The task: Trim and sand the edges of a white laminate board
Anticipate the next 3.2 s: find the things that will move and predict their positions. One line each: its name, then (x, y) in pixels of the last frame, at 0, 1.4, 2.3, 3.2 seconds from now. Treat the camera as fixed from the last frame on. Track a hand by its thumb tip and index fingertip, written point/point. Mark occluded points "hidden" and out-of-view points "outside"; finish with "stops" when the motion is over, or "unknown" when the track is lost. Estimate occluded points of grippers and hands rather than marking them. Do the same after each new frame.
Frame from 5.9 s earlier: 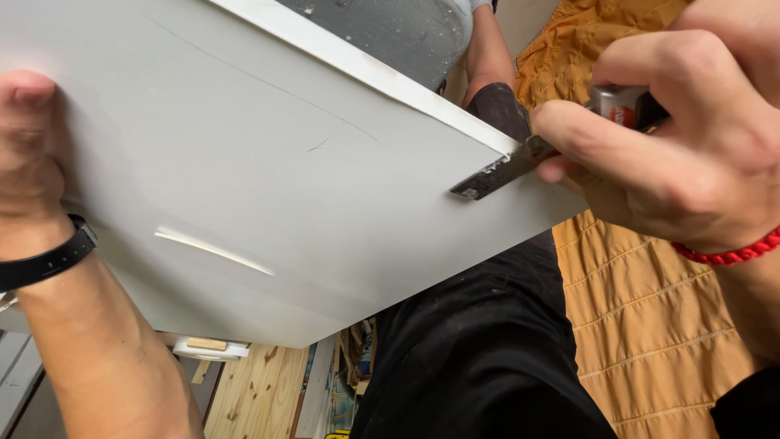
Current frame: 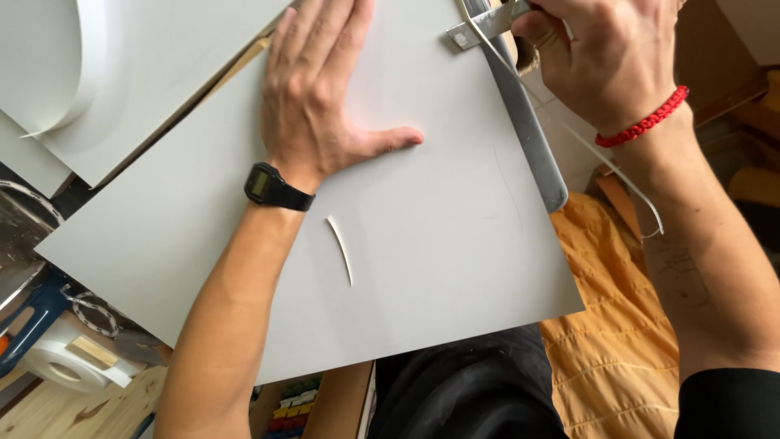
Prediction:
snap-off utility knife: (518, 12) (702, 131) (674, 199) (563, 32)
long thin white edge-banding strip: (561, 126) outside hidden hidden
left hand: (431, 136)/outside (436, 141)/outside (447, 134)/outside (438, 133)/outside
right hand: (519, 5)/(553, 24) (741, 93)/(683, 116) (601, 234)/(598, 204) (516, 58)/(532, 36)

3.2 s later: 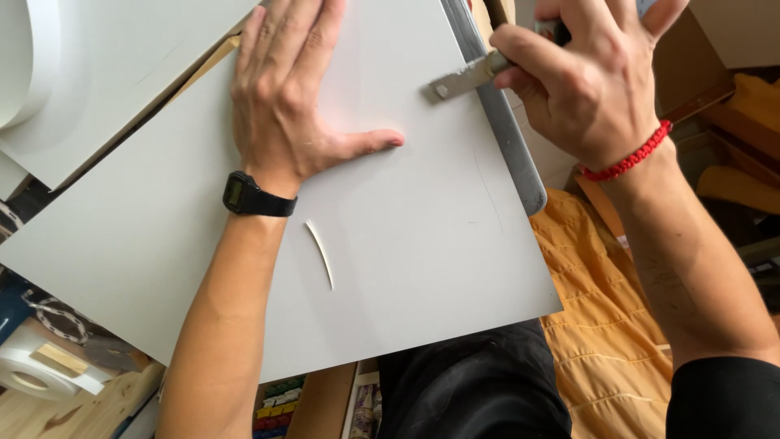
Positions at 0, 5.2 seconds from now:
snap-off utility knife: (536, 39) (637, 122)
right hand: (490, 64)/(507, 41) (637, 135)/(642, 140)

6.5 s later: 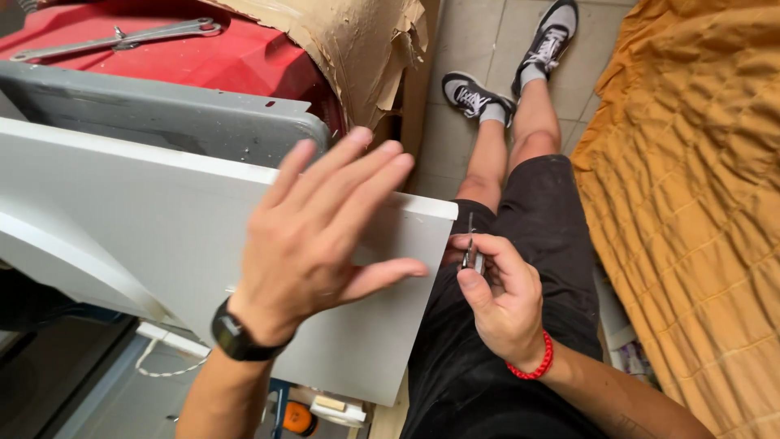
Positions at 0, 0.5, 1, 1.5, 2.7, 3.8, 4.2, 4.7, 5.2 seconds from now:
snap-off utility knife: (472, 256) (459, 252) (459, 247) (469, 227) (459, 240) (460, 224) (493, 198) (500, 149) (601, 127)
left hand: (428, 267)/(398, 158) (467, 245)/(412, 199) (470, 232)/(406, 200) (473, 229)/(403, 199) (467, 218)/(407, 190) (464, 197)/(403, 192) (470, 211)/(405, 193) (468, 214)/(405, 193) (418, 200)/(450, 208)
right hand: (464, 272)/(461, 242) (450, 269)/(456, 234) (451, 259)/(452, 231) (469, 238)/(455, 216) (455, 251)/(449, 223) (450, 235)/(448, 212) (479, 195)/(462, 188) (474, 147)/(472, 139) (570, 106)/(559, 142)

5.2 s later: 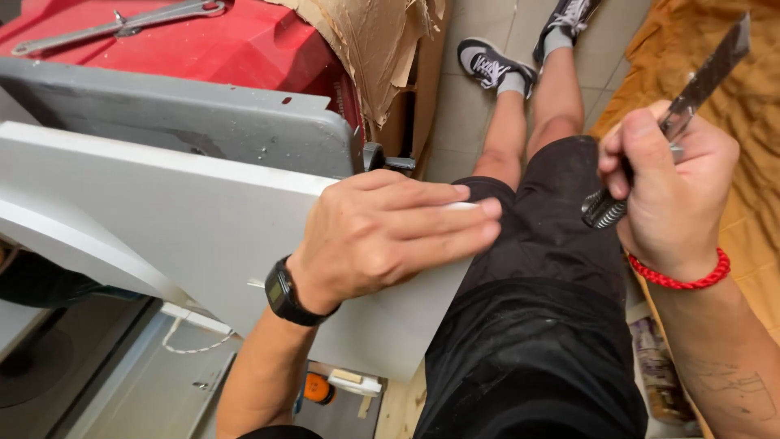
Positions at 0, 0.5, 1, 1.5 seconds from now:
snap-off utility knife: (664, 132) (629, 157) (689, 167) (685, 200)
left hand: (460, 230)/(494, 238) (469, 337)/(468, 295) (386, 334)/(369, 311) outside/(510, 389)
right hand: (628, 107)/(610, 147) (607, 160)/(612, 144) (689, 161)/(697, 143) (685, 187)/(703, 162)

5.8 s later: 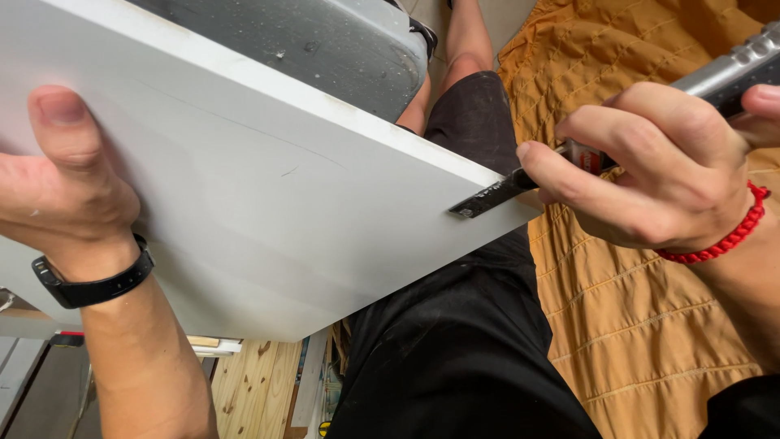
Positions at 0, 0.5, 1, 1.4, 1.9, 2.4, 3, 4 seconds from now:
snap-off utility knife: (609, 146) (596, 137) (668, 29) outside outside outside outside outside
right hand: (584, 141)/(524, 141) (572, 129)/(505, 129) (711, 49)/outside outside outside outside outside outside

